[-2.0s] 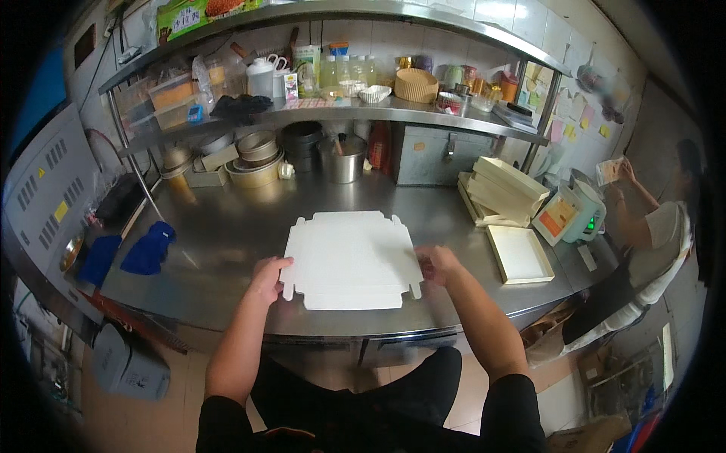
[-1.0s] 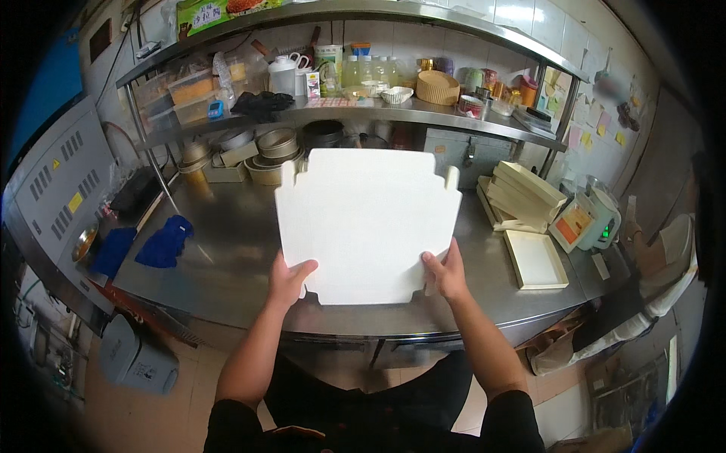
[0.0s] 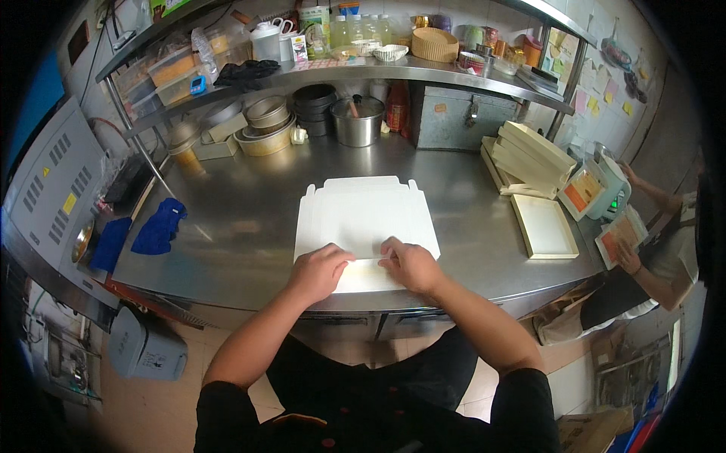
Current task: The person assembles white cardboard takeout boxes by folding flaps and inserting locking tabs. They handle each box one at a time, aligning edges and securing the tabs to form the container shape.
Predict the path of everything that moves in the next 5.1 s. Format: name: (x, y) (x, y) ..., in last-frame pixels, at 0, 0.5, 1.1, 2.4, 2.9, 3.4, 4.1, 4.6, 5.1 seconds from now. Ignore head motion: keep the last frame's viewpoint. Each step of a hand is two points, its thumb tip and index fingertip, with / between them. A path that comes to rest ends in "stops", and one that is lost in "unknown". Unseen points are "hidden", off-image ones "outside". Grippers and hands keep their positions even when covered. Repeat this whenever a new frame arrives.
left hand: (346, 267)/(350, 262) (348, 277)/(345, 272) (374, 248)/(366, 223) (345, 286)/(351, 276) (351, 289)/(351, 280) (352, 254)/(348, 232) (352, 284)/(358, 264) (335, 280)/(346, 276) (352, 291)/(356, 282)
right hand: (383, 264)/(386, 260) (374, 271)/(376, 268) (370, 227)/(370, 216) (389, 280)/(388, 272) (384, 291)/(379, 284) (351, 263)/(351, 242) (427, 234)/(417, 224) (410, 289)/(404, 277) (387, 281)/(382, 273)

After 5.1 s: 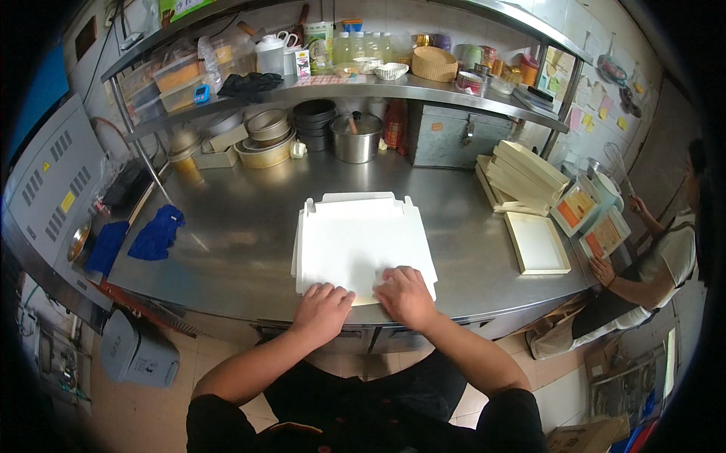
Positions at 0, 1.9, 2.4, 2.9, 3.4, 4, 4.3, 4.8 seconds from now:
left hand: (348, 304)/(352, 295) (320, 299)/(336, 290) (343, 302)/(351, 293) (351, 286)/(351, 277) (354, 284)/(354, 255) (324, 292)/(328, 287) (318, 282)/(312, 268) (330, 296)/(328, 277)
right hand: (382, 294)/(377, 287) (394, 311)/(381, 297) (369, 297)/(367, 291) (367, 287)/(369, 282) (375, 269)/(369, 255) (345, 289)/(343, 285) (342, 287)/(341, 284) (347, 299)/(346, 291)

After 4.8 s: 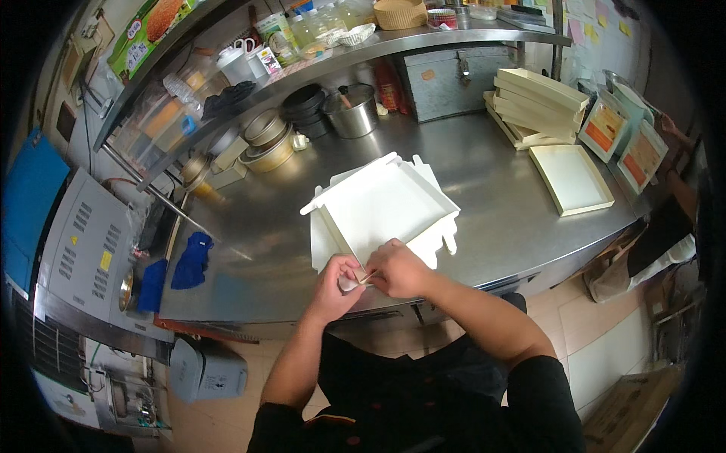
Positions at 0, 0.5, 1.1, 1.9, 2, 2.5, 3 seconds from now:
left hand: (358, 281)/(350, 263) (361, 292)/(363, 280) (362, 296)/(358, 287) stops
right hand: (374, 281)/(371, 274) (375, 294)/(375, 271) stops

